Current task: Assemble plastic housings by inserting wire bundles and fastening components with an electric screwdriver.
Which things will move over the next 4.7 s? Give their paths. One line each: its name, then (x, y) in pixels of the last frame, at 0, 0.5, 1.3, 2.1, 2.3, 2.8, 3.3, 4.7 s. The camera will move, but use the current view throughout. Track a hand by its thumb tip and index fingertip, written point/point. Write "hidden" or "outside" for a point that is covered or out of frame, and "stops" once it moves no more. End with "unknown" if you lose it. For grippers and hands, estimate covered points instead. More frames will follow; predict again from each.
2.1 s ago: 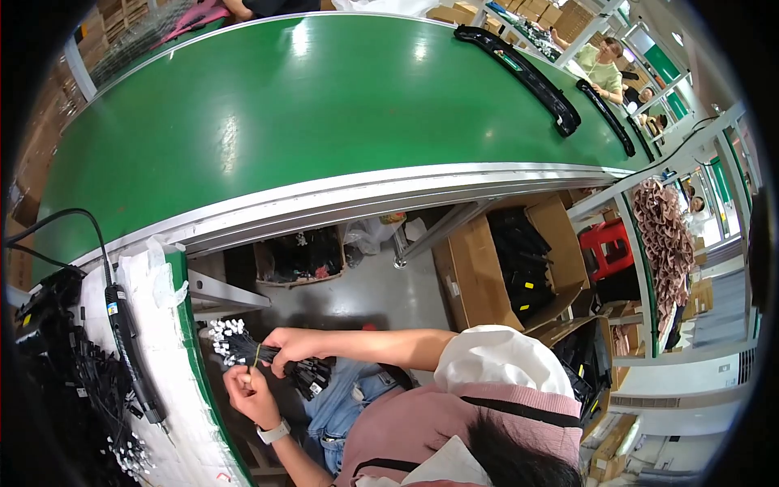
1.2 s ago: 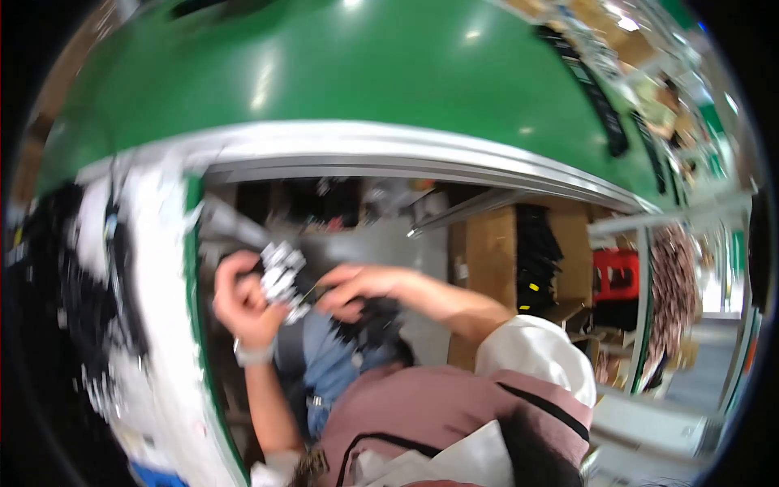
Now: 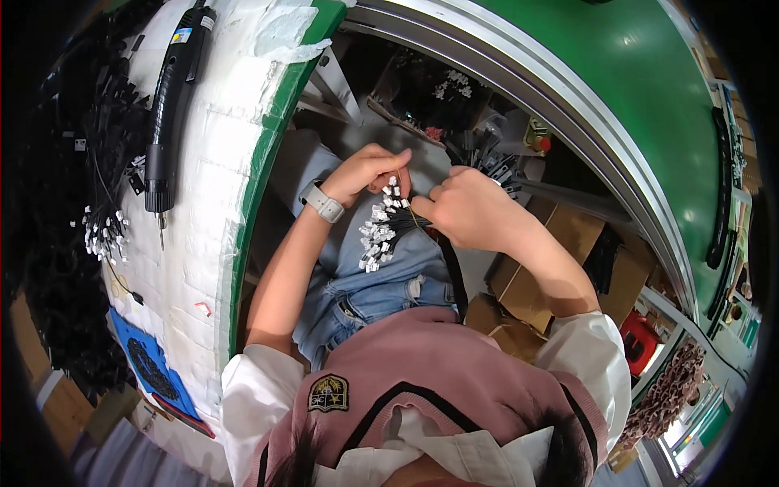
bundle of black wires with white connectors: (426, 209) (429, 204) (418, 207) (406, 227) (371, 239) (356, 239) (367, 228) (403, 225)
left hand: (412, 154)/(408, 187) (401, 154)/(397, 184) (371, 168)/(378, 153) (347, 165)/(355, 172) (369, 198)/(354, 181) (335, 191)/(326, 180) (330, 168)/(327, 169) (349, 193)/(360, 176)
right hand: (441, 221)/(441, 211) (441, 202)/(427, 191) (421, 208)/(405, 228) (392, 259)/(388, 233) (366, 273)/(361, 244) (347, 270)/(350, 239) (362, 258)/(364, 234) (384, 247)/(397, 227)

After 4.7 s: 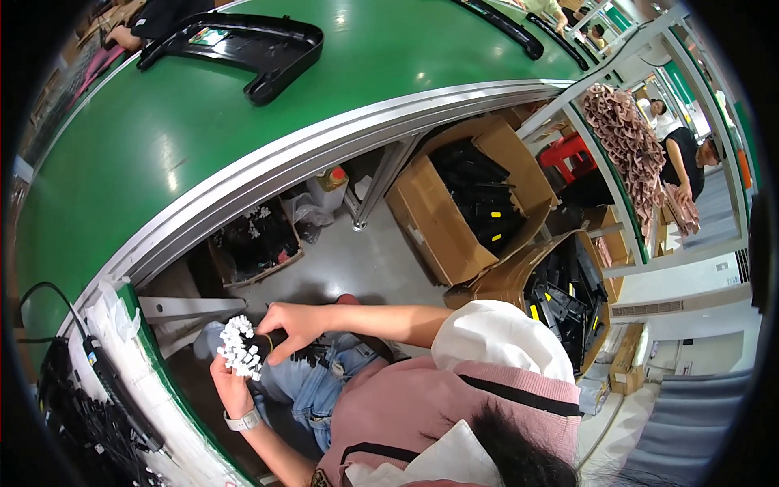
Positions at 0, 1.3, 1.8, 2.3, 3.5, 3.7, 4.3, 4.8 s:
bundle of black wires with white connectors: (270, 343) (275, 331) (254, 331) (256, 339) (262, 330) (261, 330) (257, 339) (255, 341)
yellow rubber band: (269, 342) hidden (235, 334) (248, 333) (250, 326) (243, 330) (249, 336) (249, 340)
yellow rubber band: hidden hidden (229, 370) (233, 375) (256, 366) (247, 369) (226, 359) (261, 380)
left hand: (240, 357)/(236, 342) (234, 347)/(234, 337) (200, 344)/(206, 339) (205, 338)/(207, 340) (216, 336)/(231, 334) (209, 345)/(224, 341) (216, 349)/(222, 345) (234, 347)/(245, 338)
right hand: (273, 366)/(273, 347) (274, 347)/(263, 337) (246, 304)/(248, 338) (246, 317)/(259, 345) (249, 306)/(260, 338) (248, 304)/(259, 338) (245, 313)/(263, 348) (241, 316)/(259, 350)

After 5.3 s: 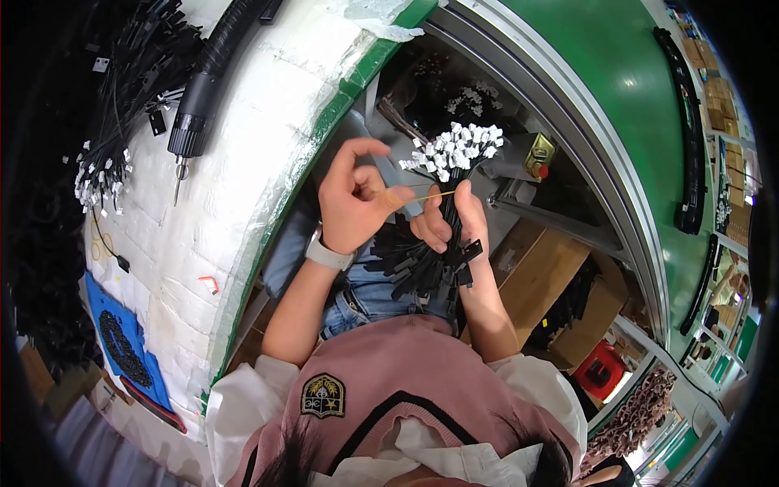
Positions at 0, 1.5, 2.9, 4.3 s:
left hand: (411, 183)/(386, 153) (411, 188)/(408, 200) (431, 197)/(428, 202) (419, 186)/(423, 179)
right hand: (472, 180)/(436, 203) (445, 214)/(444, 209) (467, 172)/(436, 197) (477, 172)/(413, 153)

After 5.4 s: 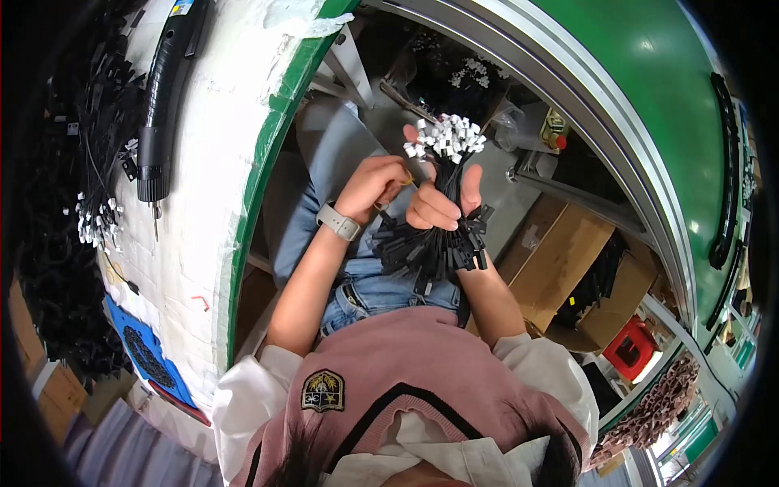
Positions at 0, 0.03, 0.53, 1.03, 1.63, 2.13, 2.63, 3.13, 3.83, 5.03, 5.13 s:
bundle of black wires with white connectors: (444, 198) (448, 198) (500, 203) (492, 188) (308, 261) (92, 184) (111, 169) (97, 188) stops
left hand: (404, 173)/(404, 182) (400, 171)/(402, 179) (433, 97)/(422, 105) (455, 157)/(457, 153) (254, 391)/(221, 302) (211, 358)/(198, 346) (221, 353)/(216, 355) (195, 376)/(197, 372) (140, 400)/(145, 397) (184, 418)/(185, 417) (191, 411)/(189, 414)
right hand: (480, 161)/(412, 135) (481, 160)/(418, 134) (512, 178)/(493, 160) (504, 170)/(491, 163) (248, 221)/(215, 124) (115, 196)/(72, 185) (147, 190)/(88, 170) outside outside outside outside

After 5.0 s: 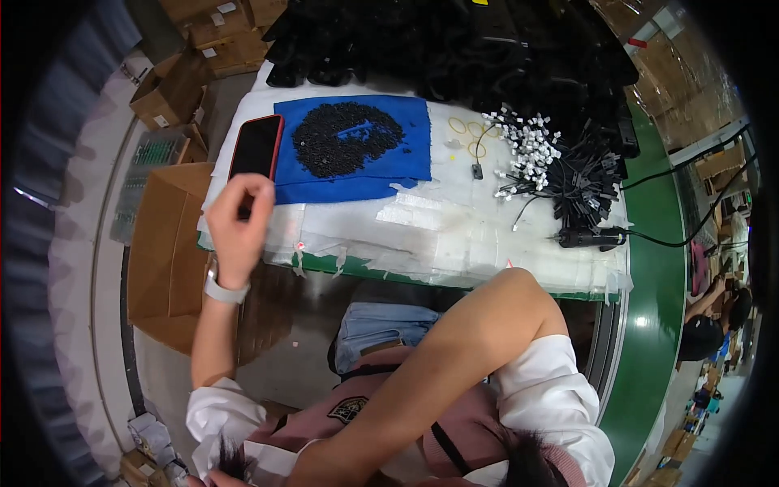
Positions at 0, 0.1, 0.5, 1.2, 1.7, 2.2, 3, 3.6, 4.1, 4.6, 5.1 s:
blue cloth with black screws: (351, 146) (351, 146) (351, 146) (351, 146) (355, 145) (340, 124) (354, 151) (339, 145) (347, 146) (352, 149) (344, 142)
left hand: (271, 184)/(272, 184) (293, 202)/(292, 198) (337, 186)/(332, 182) (342, 163)/(338, 158) (306, 198)/(303, 176) (293, 168)/(286, 159) (322, 104)/(319, 88) (322, 99)/(322, 103) (316, 101)/(314, 97) stops
right hand: outside outside outside (475, 279)/(468, 267) (422, 189)/(415, 166) (408, 122)/(403, 111) (415, 133)/(424, 120) (375, 129)/(373, 123) (419, 123)/(418, 115) (323, 194)/(314, 185) (333, 172)/(331, 164)

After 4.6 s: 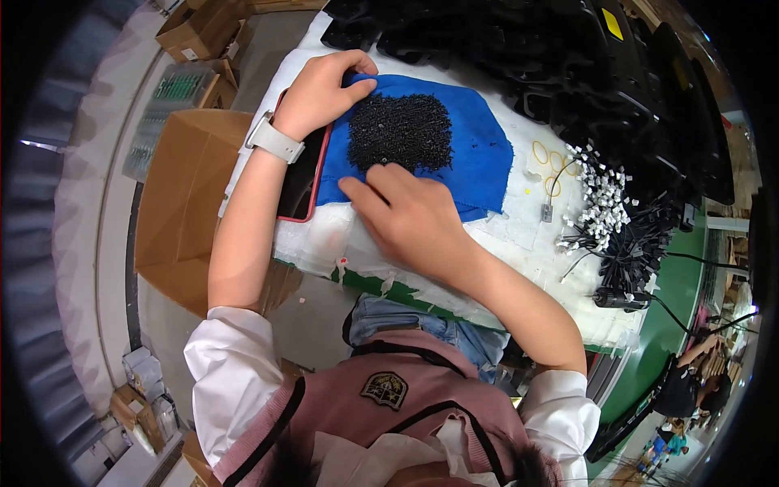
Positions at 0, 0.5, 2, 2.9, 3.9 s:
blue cloth with black screws: (411, 146) (407, 143) (436, 139) (451, 161) (451, 161)
black plastic housing: hidden hidden hidden (728, 146) (718, 119)
left hand: (371, 84)/(368, 73) (373, 83)/(369, 74) (299, 176)/(264, 146) (447, 153)/(451, 119) (499, 206)/(507, 205)
right hand: (374, 203)/(365, 192) (389, 178)/(389, 170) (369, 125)/(371, 112) (657, 232)/(664, 226) (717, 130)/(723, 137)

